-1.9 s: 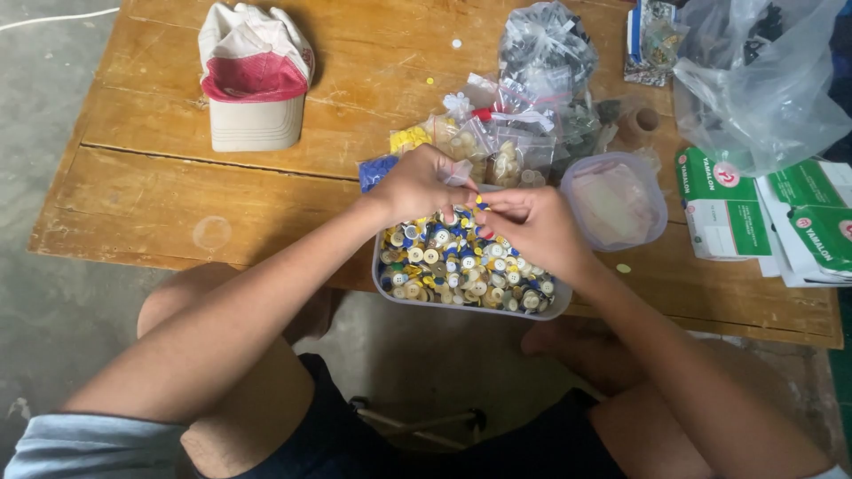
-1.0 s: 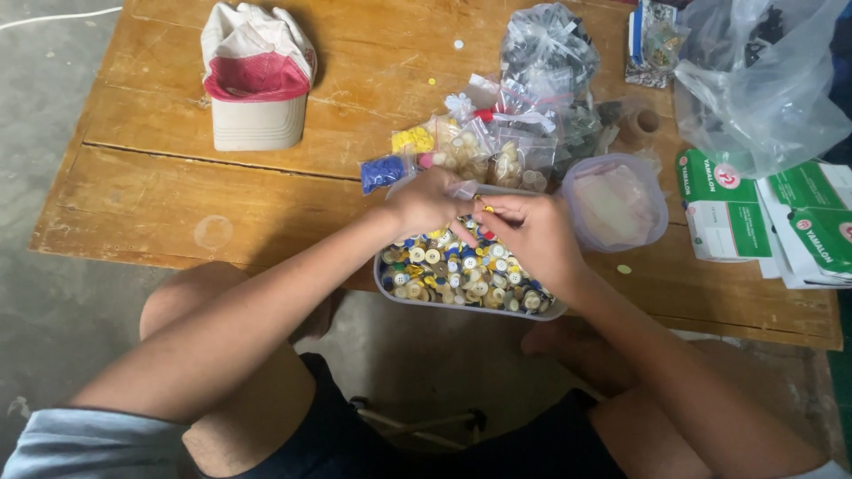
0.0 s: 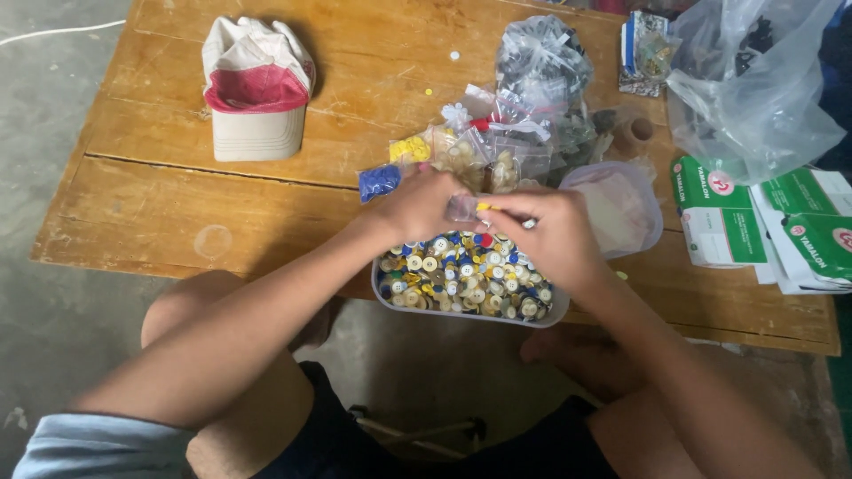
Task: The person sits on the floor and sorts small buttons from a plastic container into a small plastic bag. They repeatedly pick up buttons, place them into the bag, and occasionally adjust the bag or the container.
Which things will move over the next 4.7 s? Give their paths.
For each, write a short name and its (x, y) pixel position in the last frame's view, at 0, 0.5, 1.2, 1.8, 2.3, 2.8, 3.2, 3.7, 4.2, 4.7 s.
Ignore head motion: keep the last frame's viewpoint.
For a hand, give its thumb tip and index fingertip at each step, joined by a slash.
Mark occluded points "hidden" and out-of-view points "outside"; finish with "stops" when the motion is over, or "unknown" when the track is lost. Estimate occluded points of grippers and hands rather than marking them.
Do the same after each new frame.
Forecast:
small clear plastic bag: (462, 209) (468, 218) (467, 224) (468, 227) (460, 233) (483, 201) (486, 188) (491, 188) (456, 199) (462, 195)
small yellow button: (483, 206) (482, 225) (481, 222) hidden hidden hidden hidden hidden hidden hidden
left hand: (483, 233)/(474, 222) (494, 245)/(467, 244) (495, 258)/(481, 240) (492, 262)/(480, 245) (506, 245)/(482, 253) (509, 219)/(504, 218) (500, 229)/(499, 206) (492, 207)/(494, 189) (472, 217)/(456, 203) (482, 212)/(467, 196)
right hand: (491, 211)/(477, 195) (495, 227)/(471, 213) (489, 225)/(470, 212) (486, 234)/(473, 218) (499, 224)/(469, 221) (511, 207)/(489, 178) (526, 190)/(515, 180) (520, 183)/(511, 169) (497, 252)/(516, 254) (488, 235)/(473, 225)

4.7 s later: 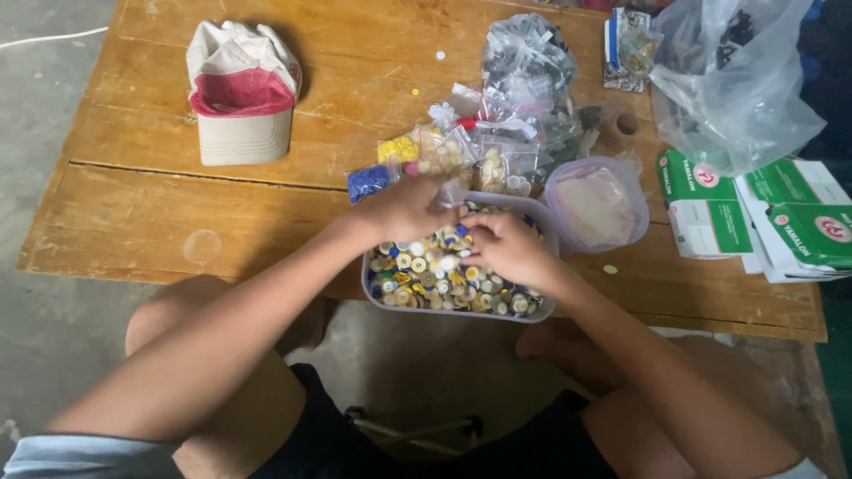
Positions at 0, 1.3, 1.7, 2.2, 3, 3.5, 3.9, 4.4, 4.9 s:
small clear plastic bag: (451, 196) (443, 221) (441, 234) (445, 241) (440, 212) (441, 216) (441, 218) (446, 226) (452, 210)
small yellow button: hidden hidden hidden hidden hidden (446, 254) (456, 229) (462, 221) hidden
left hand: (471, 212)/(457, 196) (442, 243)/(445, 226) (427, 254)/(440, 237) (431, 252)/(449, 239) (429, 237)/(439, 215) (431, 236)/(439, 210) (445, 247)/(443, 216) (461, 251)/(452, 224) (470, 232)/(458, 220)
right hand: (478, 235)/(464, 225) (446, 261)/(439, 254) (448, 260)/(440, 252) (455, 259)/(454, 251) (450, 263)/(437, 255) (448, 257)/(440, 251) (464, 235)/(458, 225) (468, 221)/(450, 210) (477, 210)/(461, 181)

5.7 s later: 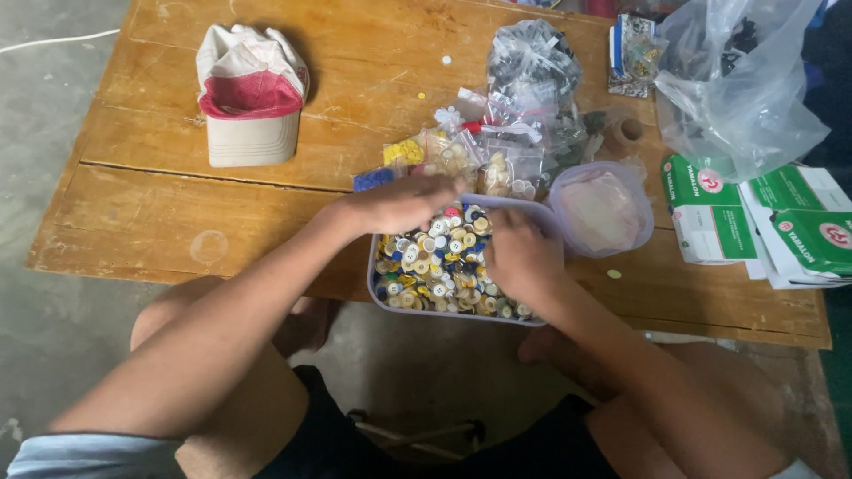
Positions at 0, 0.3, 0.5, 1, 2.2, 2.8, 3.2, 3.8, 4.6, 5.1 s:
small clear plastic bag: (450, 202) (452, 208) (447, 212) (435, 193) (450, 236) (461, 225) (472, 178) (479, 194) (475, 198) (472, 201)
handful of yellow and blue buttons: hidden hidden hidden hidden (490, 250) (498, 246) (502, 242) (506, 246) (509, 220) hidden
left hand: (468, 190)/(464, 188) (462, 198)/(451, 220) (463, 203)/(450, 230) (460, 194)/(444, 201) (491, 200)/(477, 216) (496, 218)/(481, 216) (494, 194)/(469, 193) (501, 216)/(485, 194) (491, 216)/(473, 197) (488, 217)/(475, 201)
right hand: (489, 247)/(487, 219) (469, 256)/(473, 235) (466, 249)/(447, 229) (480, 246)/(484, 217) (480, 216)/(484, 225) (485, 206)/(478, 211) (490, 211)/(484, 211) (489, 221)/(481, 219) (503, 227)/(489, 208) (518, 239)/(493, 241)

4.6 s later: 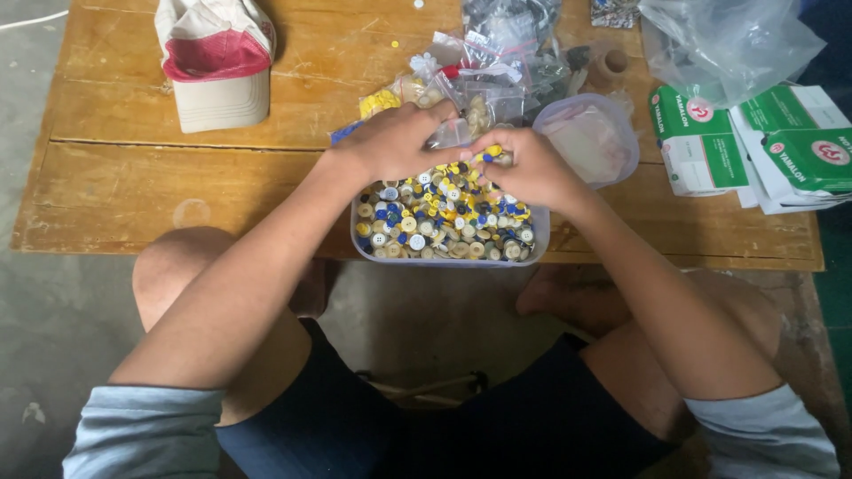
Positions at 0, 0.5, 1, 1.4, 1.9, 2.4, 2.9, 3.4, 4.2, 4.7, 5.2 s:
small clear plastic bag: (450, 134) (448, 140) (449, 143) (442, 151) (432, 151) (431, 154) (430, 158) (439, 156) (443, 147) (437, 109) (446, 119)
small yellow button: hidden hidden hidden hidden hidden (449, 163) (462, 154) (463, 140) hidden hidden hidden
left hand: (466, 151)/(449, 135) (465, 153)/(452, 141) (470, 161)/(449, 145) (464, 165)/(437, 152) (456, 166)/(429, 148) (453, 173)/(431, 157) (448, 178)/(429, 159) (456, 183)/(449, 151) (459, 174)/(458, 139) (458, 127)/(440, 122) (452, 125)/(449, 119)
right hand: (483, 165)/(467, 149) (500, 178)/(476, 183) (466, 180)/(467, 173) (464, 168)/(461, 164) (443, 177)/(447, 173) (451, 171)/(450, 160) (465, 165)/(460, 153) (463, 150)/(464, 134) (467, 136)/(455, 123) (464, 180)/(453, 162) (462, 173)/(456, 173)

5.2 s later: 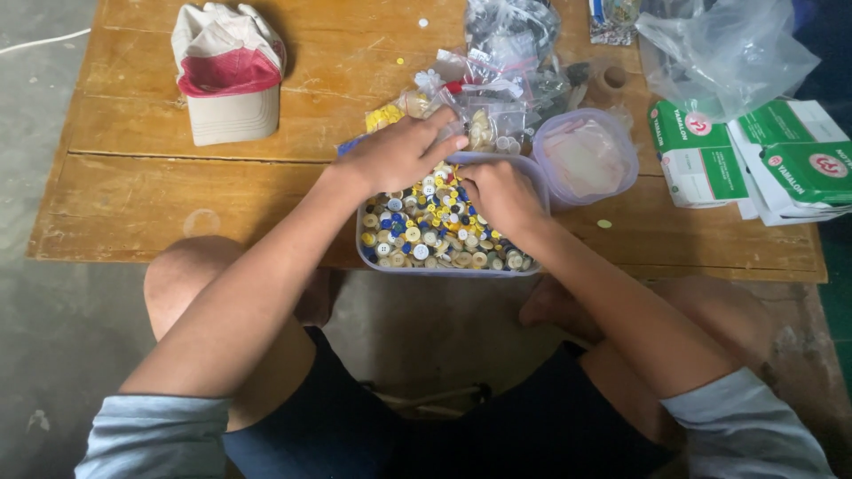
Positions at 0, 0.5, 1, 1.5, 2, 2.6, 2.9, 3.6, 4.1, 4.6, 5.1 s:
small clear plastic bag: (450, 133) (451, 144) (447, 153) (445, 169) (448, 166) (452, 155) (449, 141) (445, 161) (439, 168) (447, 171) (454, 173)
left hand: (456, 139)/(453, 133) (460, 147)/(454, 144) (458, 163)/(449, 153) (454, 186)/(444, 169) (458, 186)/(456, 160) (460, 171)/(459, 155) (461, 163)/(464, 135) (447, 177)/(447, 152) (434, 188)/(450, 153) (431, 185)/(455, 154) (435, 194)/(465, 159)
right hand: (466, 185)/(459, 185) (455, 183)/(454, 183) (453, 172)/(460, 184) (463, 167)/(457, 159) (469, 164)/(463, 156) (469, 152)/(454, 154) (483, 181)/(476, 178) (468, 187)/(467, 184) (455, 208)/(450, 201) (466, 197)/(460, 194) (469, 188)/(463, 189)

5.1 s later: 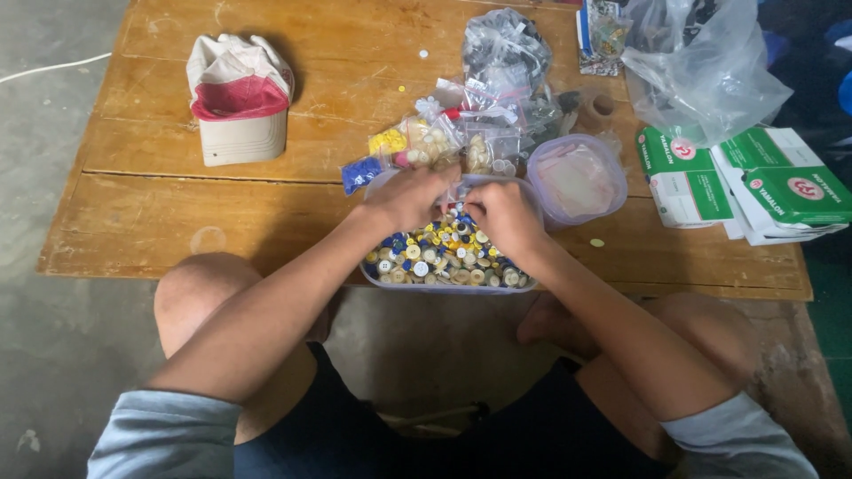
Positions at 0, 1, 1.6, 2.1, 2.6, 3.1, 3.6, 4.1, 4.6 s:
small clear plastic bag: (453, 193) (440, 199) (445, 203) (445, 186) (443, 177) (442, 201) stops
left hand: (434, 212)/(463, 179) (435, 232)/(453, 194) (440, 224)/(449, 199) (445, 215)/(457, 182) (451, 205)/(454, 181) (444, 221)/(447, 203) (441, 234)/(446, 210) (441, 232)/(450, 207) (446, 230)/(454, 203)
right hand: (467, 207)/(460, 207) (450, 237)/(451, 236) (458, 240)/(459, 239) (460, 209)/(450, 210) (465, 209)/(453, 201) (462, 225)/(460, 233) (463, 239)/(465, 236) (471, 236)/(475, 239) (476, 228)/(482, 244)

